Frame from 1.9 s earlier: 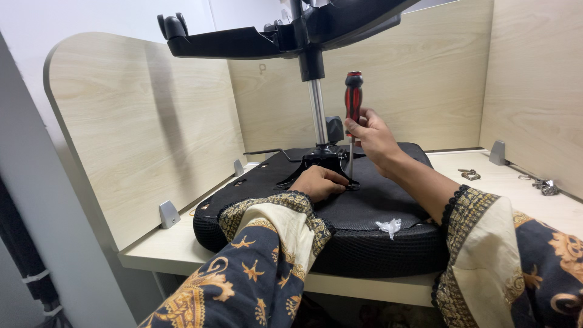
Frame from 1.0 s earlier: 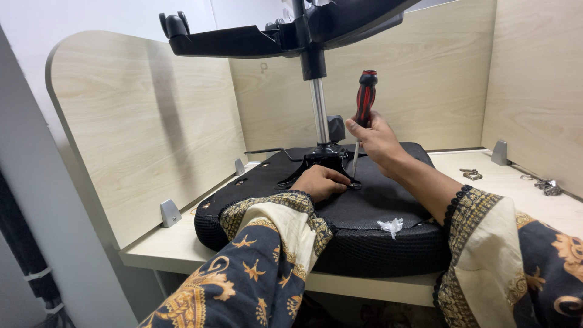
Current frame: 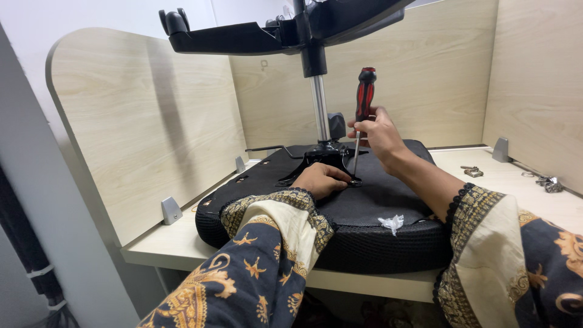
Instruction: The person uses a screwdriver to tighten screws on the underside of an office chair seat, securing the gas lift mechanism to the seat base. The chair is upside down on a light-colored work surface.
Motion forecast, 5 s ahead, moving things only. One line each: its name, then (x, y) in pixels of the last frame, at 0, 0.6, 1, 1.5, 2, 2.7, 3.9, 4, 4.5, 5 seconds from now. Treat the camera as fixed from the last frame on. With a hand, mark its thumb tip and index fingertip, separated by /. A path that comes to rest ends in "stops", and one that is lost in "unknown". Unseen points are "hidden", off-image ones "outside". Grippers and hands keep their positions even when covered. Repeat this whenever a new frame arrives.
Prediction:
right hand: (358, 122)/(361, 112) (351, 116)/(354, 119) (356, 118)/(353, 115) (357, 120)/(361, 114) (353, 124)/(366, 109) (353, 120)/(361, 114) (348, 130)/(358, 118) (348, 126)/(358, 112) (354, 121)/(357, 114) (357, 120)/(358, 113)

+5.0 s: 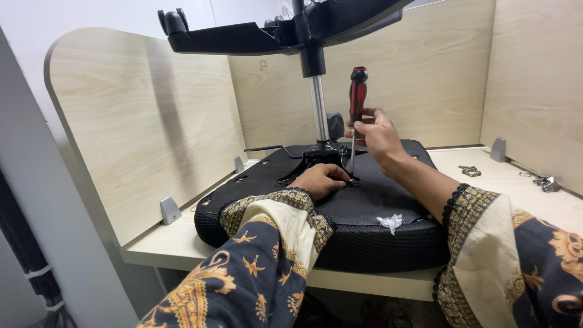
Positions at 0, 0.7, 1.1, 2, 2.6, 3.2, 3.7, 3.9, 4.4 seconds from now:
red and black screwdriver: (356, 107) (357, 106) (344, 108) (357, 105) (361, 104) (359, 104) (359, 105) (364, 105) (359, 104)

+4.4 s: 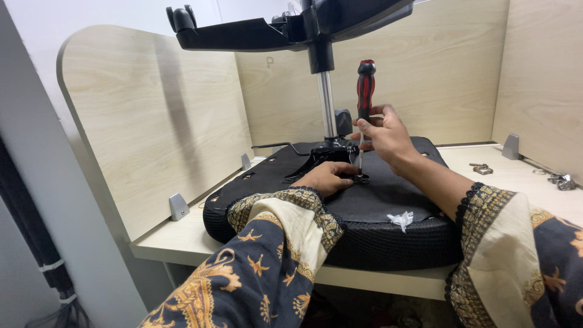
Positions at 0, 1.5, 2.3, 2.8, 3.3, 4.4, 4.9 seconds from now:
red and black screwdriver: (364, 101) (374, 101) (371, 101) (365, 100) (365, 100) (364, 98) (380, 94)
left hand: (352, 183)/(359, 172) (352, 185)/(358, 173) (358, 183)/(361, 174) (370, 179)/(362, 173) stops

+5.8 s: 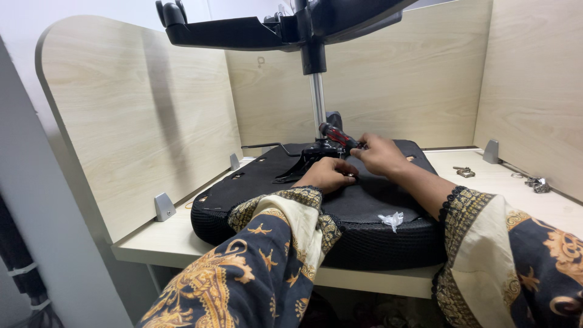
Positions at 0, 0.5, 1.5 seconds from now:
red and black screwdriver: (343, 138) (331, 156) (326, 158)
left hand: (355, 179)/(355, 173) (358, 180)/(345, 180) (353, 181)/(347, 175)
right hand: (353, 152)/(362, 147) (351, 169)/(352, 159) (355, 172)/(355, 159)

